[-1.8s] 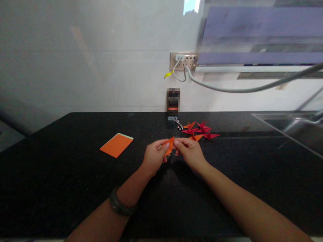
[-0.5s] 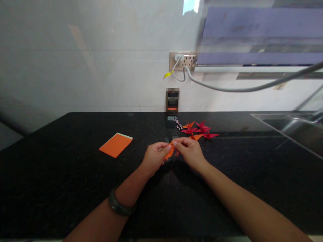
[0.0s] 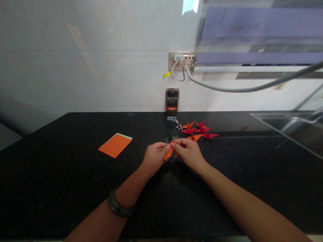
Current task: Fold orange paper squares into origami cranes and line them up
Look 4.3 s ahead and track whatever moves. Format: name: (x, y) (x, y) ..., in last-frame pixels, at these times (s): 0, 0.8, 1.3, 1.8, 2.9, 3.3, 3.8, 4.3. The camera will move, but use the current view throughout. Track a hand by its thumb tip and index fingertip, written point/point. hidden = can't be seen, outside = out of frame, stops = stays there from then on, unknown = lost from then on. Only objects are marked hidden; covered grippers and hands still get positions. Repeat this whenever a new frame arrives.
left hand: (172, 146)/(171, 150) (171, 146)/(171, 148) (173, 147)/(172, 149) (172, 144)/(168, 141) (169, 146)/(169, 152) (175, 149)/(173, 155) (178, 155)/(174, 161) (175, 146)/(176, 154)
right hand: (171, 145)/(171, 145) (172, 145)/(174, 147) (171, 144)/(173, 148) (176, 140)/(174, 146) (169, 147)/(172, 149) (177, 137)/(180, 152) (174, 140)/(178, 153) (175, 139)/(181, 152)

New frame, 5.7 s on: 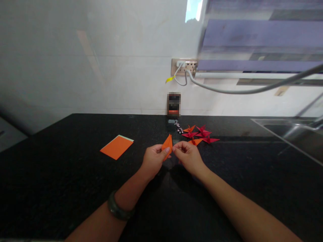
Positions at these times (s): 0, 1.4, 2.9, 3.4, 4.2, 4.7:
partly folded orange origami paper: (168, 145) (167, 147) (170, 150) (172, 149) stops

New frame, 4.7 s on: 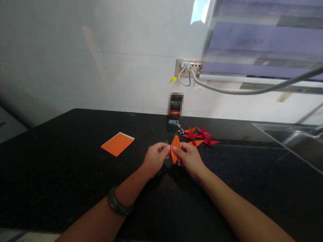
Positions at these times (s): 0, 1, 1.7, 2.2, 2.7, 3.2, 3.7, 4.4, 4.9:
partly folded orange origami paper: (175, 149) (174, 149) (173, 150) (173, 150) (171, 152) (169, 150) (170, 146) stops
right hand: (172, 147)/(174, 152) (171, 148)/(173, 153) (171, 148)/(173, 154) (171, 149)/(175, 155) (172, 147)/(172, 154) (170, 149)/(170, 155) (177, 149)/(173, 149) (175, 152)/(170, 153) (171, 152)/(171, 146)

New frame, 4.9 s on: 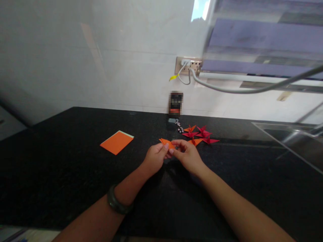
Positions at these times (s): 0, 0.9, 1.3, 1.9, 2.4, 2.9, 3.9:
partly folded orange origami paper: (168, 145) (176, 144) (175, 145) (174, 145) (172, 146) stops
right hand: (170, 150)/(171, 144) (172, 145)/(174, 146) (171, 146)/(173, 149) (170, 147)/(173, 149) (168, 149)/(170, 148) (172, 146)/(171, 145) (176, 147)/(177, 152)

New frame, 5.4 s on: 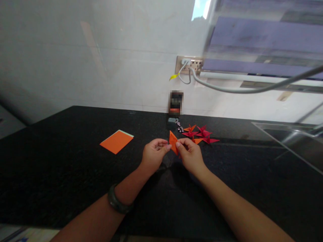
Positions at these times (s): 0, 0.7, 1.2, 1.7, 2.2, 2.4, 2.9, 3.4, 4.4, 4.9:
partly folded orange origami paper: (173, 143) (172, 144) (171, 145) (171, 145) (168, 145) (168, 146) (174, 155) (169, 147) (168, 145) (169, 144)
left hand: (172, 146)/(170, 143) (172, 146)/(171, 145) (171, 146)/(170, 149) (175, 148)/(174, 149) (173, 147)/(173, 148) (172, 146)/(172, 148) (176, 155)/(176, 158) (174, 148)/(174, 150) (172, 145)/(170, 144) (173, 146)/(169, 145)
right hand: (177, 143)/(175, 146) (175, 144)/(174, 147) (175, 145)/(173, 149) (175, 146)/(173, 150) (173, 147)/(167, 146) (172, 148)/(167, 148) (170, 151)/(176, 154) (177, 138)/(174, 148) (173, 145)/(173, 147) (172, 147)/(173, 146)

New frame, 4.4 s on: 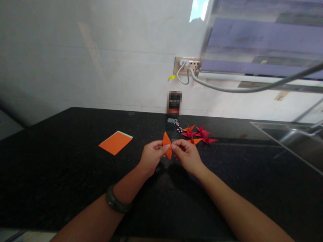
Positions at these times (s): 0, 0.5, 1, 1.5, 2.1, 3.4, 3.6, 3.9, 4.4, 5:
left hand: (171, 146)/(169, 145) (172, 147)/(167, 146) (170, 144)/(170, 145) (170, 148)/(170, 147) (167, 148)/(169, 149) (167, 148)/(171, 147) (167, 150)/(171, 150) (168, 149)/(171, 148) (168, 151)/(171, 152) (170, 151)/(169, 154)

